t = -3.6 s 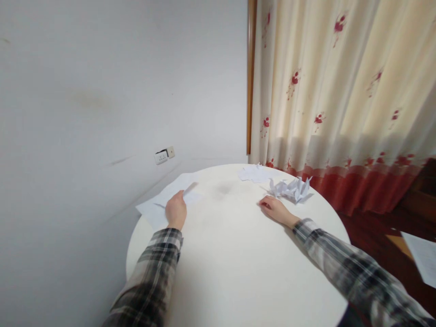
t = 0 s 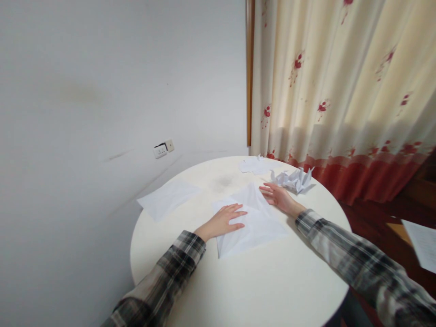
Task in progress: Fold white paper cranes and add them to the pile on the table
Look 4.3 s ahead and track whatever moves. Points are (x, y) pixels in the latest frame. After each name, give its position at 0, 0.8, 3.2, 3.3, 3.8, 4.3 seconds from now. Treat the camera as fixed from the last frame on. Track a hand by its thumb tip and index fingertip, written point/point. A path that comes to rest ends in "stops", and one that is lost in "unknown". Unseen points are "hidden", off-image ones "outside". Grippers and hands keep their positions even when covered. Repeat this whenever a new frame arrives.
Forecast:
right hand: (269, 186)/(264, 185) (258, 206)/(256, 202) (254, 208)/(252, 209) (254, 207)/(251, 208) (253, 211)/(249, 206) (252, 209)/(248, 208)

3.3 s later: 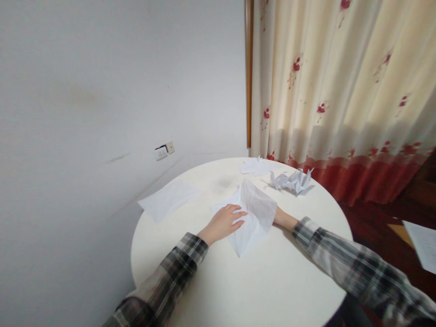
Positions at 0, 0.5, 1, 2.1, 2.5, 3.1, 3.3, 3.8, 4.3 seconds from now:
white square paper sheet: (249, 216) (247, 216) (245, 221) (240, 221) (240, 222) (240, 224) (243, 237) (245, 244) (245, 244)
left hand: (244, 223)/(248, 215) (244, 223)/(247, 214) (243, 222)/(247, 214) (229, 212)/(235, 207) (220, 202)/(224, 201) (231, 208)/(232, 207) (239, 216)/(242, 216) (243, 226)/(240, 211) (242, 222)/(242, 215)
right hand: (255, 209)/(252, 210) (254, 212)/(250, 208) (253, 211)/(249, 210) (253, 215)/(248, 216) (255, 216)/(249, 217) (255, 215)/(250, 215) (257, 208)/(252, 203) (251, 222)/(246, 206) (252, 220)/(246, 202)

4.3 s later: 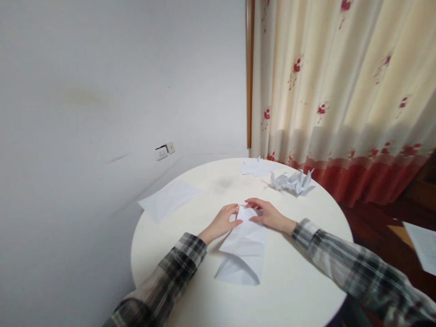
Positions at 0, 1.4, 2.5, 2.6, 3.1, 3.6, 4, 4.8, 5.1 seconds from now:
white square paper sheet: (244, 244) (254, 253) (256, 256) (256, 256) (256, 256) (252, 248) (253, 240) stops
left hand: (242, 222)/(241, 215) (243, 213)/(241, 210) (243, 212)/(241, 208) (244, 211)/(241, 208) (243, 211)/(242, 209) (239, 207)/(237, 205) (235, 205)/(234, 202) (234, 211)/(236, 210) (232, 213)/(234, 212)
right hand: (251, 220)/(246, 202) (251, 209)/(251, 205) (250, 210)/(255, 213) (250, 211)/(255, 213) (250, 211)/(255, 213) (251, 208)/(254, 208) (253, 207)/(255, 196) (256, 205)/(255, 204) (256, 208)/(255, 205)

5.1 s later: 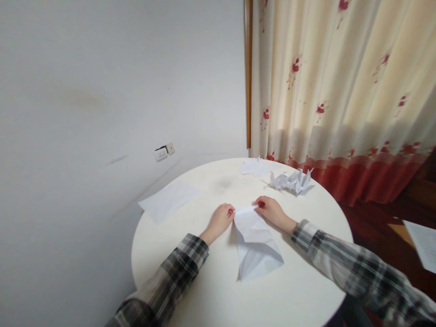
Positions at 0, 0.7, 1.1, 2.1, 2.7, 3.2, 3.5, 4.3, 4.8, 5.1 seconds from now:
white square paper sheet: (256, 242) (255, 244) (253, 242) (241, 233) (240, 225) (240, 225) (240, 225) (239, 221) (239, 221) (241, 218)
left hand: (233, 214)/(235, 213) (232, 213)/(234, 213) (230, 211)/(232, 211) (222, 208)/(224, 208) (217, 206)/(219, 206) (216, 207)/(219, 206) (217, 206)/(218, 206) (214, 206)/(214, 200) (226, 207)/(221, 207) (237, 220)/(224, 203)
right hand: (257, 209)/(255, 205) (248, 237)/(240, 219) (248, 241)/(238, 222) (244, 275)/(228, 249) (247, 256)/(239, 259) (248, 255)/(238, 260) (248, 256)/(239, 261) (248, 253)/(242, 256) (247, 252)/(242, 255) (249, 249)/(243, 250)

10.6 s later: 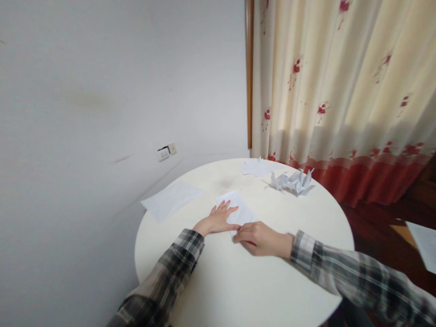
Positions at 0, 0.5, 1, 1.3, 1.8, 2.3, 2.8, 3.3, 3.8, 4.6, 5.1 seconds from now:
right hand: (244, 242)/(235, 245) (244, 243)/(235, 247) (249, 210)/(244, 207) (248, 216)/(241, 208) (255, 228)/(243, 207) (261, 234)/(244, 207) (256, 231)/(243, 208) (244, 216)/(247, 220) (243, 218)/(241, 209) (243, 219)/(244, 197) (248, 208)/(245, 197)

